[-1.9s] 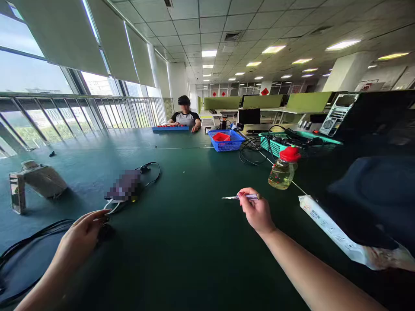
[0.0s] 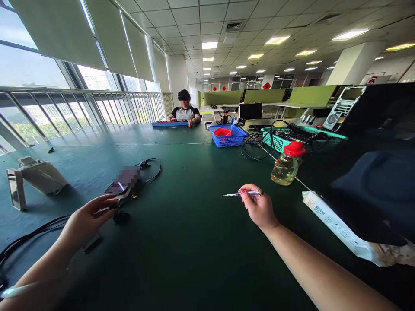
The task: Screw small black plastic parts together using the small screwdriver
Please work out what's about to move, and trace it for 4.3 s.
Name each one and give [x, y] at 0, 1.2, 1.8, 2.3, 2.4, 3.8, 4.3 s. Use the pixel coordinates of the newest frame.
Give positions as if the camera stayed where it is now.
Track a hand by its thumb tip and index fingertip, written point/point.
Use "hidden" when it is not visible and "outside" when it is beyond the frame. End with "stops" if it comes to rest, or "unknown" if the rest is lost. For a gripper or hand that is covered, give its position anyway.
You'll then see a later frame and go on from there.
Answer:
small screwdriver: [244, 194] [244, 193] [244, 194] [243, 193] [244, 194] [235, 204] [230, 210]
chunky black plastic part: [121, 218] [121, 218] [121, 218] [122, 217] [121, 217] [211, 194] [212, 194]
right hand: [240, 189]/[239, 194] [240, 189]/[239, 194] [240, 190]/[239, 194] [240, 190]/[239, 194] [240, 190]/[239, 194] [230, 203]/[227, 205] [225, 209]/[222, 210]

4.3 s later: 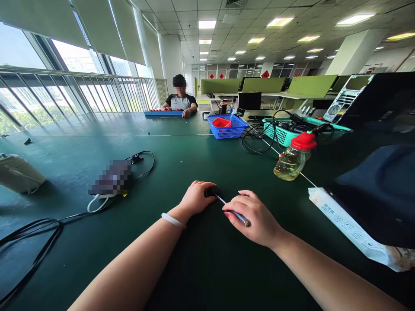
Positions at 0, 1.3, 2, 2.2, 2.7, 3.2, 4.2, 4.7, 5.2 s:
small screwdriver: [233, 212] [235, 210] [235, 210] [235, 211] [237, 209] [243, 190] [241, 193] [239, 202] [236, 209]
right hand: [228, 211]/[224, 212] [229, 210]/[226, 210] [229, 209]/[226, 214] [230, 209]/[226, 213] [230, 207]/[227, 210] [242, 188]/[238, 189] [240, 188]/[234, 193] [231, 204]/[231, 205] [227, 211]/[229, 213]

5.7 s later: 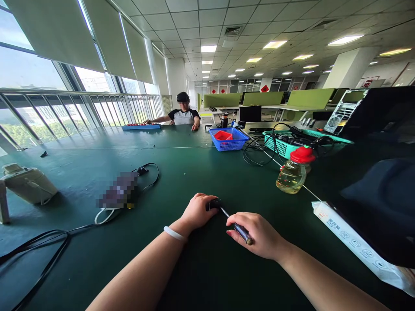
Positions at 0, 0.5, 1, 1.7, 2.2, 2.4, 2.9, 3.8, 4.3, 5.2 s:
small screwdriver: [237, 225] [235, 227] [234, 225] [235, 222] [237, 215] [240, 211] [240, 206] [242, 210] [240, 208] [241, 213]
right hand: [229, 230]/[228, 228] [231, 230]/[227, 232] [231, 226]/[224, 228] [233, 223]/[224, 223] [234, 218]/[226, 216] [236, 213]/[229, 211] [236, 209]/[232, 206] [238, 211]/[240, 211] [236, 211]/[237, 210] [238, 213]/[239, 216]

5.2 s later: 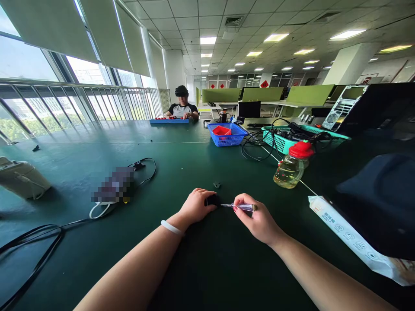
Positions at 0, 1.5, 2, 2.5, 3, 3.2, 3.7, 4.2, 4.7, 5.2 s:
small screwdriver: [239, 206] [236, 215] [239, 210] [241, 205] [252, 198] [248, 194] [239, 190] [235, 195] [243, 196] [244, 197]
left hand: [215, 207]/[217, 193] [221, 213]/[222, 195] [221, 212]/[221, 195] [221, 211]/[221, 195] [216, 196]/[218, 184] [209, 195]/[214, 187] [220, 199]/[220, 191] [207, 199]/[210, 188] [217, 203]/[214, 194] [220, 203]/[214, 201]
right hand: [235, 206]/[236, 209] [234, 216]/[233, 219] [234, 210]/[234, 213] [237, 205]/[237, 209] [247, 196]/[246, 197] [245, 194]/[243, 194] [239, 192]/[234, 188] [237, 198]/[230, 193] [249, 192]/[241, 195] [250, 193]/[241, 196]

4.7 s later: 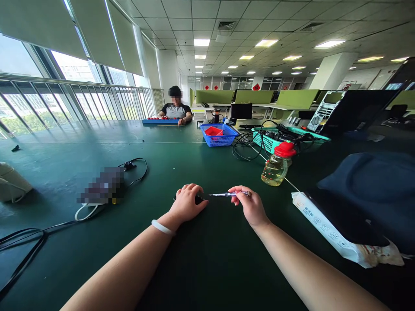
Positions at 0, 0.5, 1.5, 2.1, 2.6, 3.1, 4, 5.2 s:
chunky black plastic part: [198, 200] [201, 201] [99, 215] [89, 232] stops
left hand: [207, 202]/[204, 193] [210, 202]/[204, 200] [109, 212]/[106, 208] [83, 224]/[91, 216] [81, 231]/[96, 215] [79, 234]/[94, 216] stops
right hand: [236, 190]/[229, 193] [237, 191]/[229, 194] [238, 193]/[231, 194] [237, 191]/[231, 193] [234, 192]/[228, 195] [234, 193]/[227, 195] [231, 195]/[224, 198] [230, 196]/[223, 198]

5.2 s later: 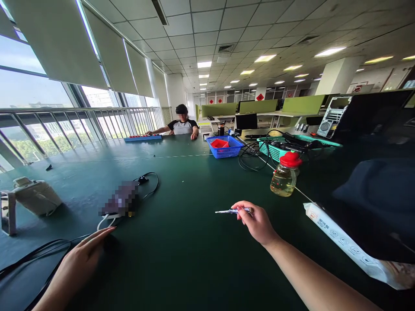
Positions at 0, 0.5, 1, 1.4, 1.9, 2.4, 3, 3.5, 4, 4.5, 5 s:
chunky black plastic part: [111, 242] [111, 242] [111, 242] [111, 242] [111, 242] [111, 242] hidden hidden [126, 240] [210, 215] [208, 212]
thin black plastic part: hidden hidden hidden [90, 250] [85, 240] hidden hidden hidden hidden hidden hidden
left hand: [101, 244]/[112, 227] [103, 247]/[115, 229] [98, 239]/[102, 230] [101, 244]/[98, 241] [94, 241]/[90, 234] [101, 246]/[110, 229] [104, 248]/[115, 232] [107, 246]/[119, 234] [122, 244]/[131, 234] [208, 217]/[217, 209] [206, 215]/[212, 205]
right hand: [238, 207]/[232, 210] [238, 208]/[232, 210] [238, 208]/[232, 211] [239, 208]/[232, 210] [238, 208]/[232, 210] [238, 208]/[232, 210] [238, 207]/[232, 210] [237, 208]/[231, 210] [237, 207]/[231, 210] [237, 206]/[231, 208] [227, 218]/[225, 221]

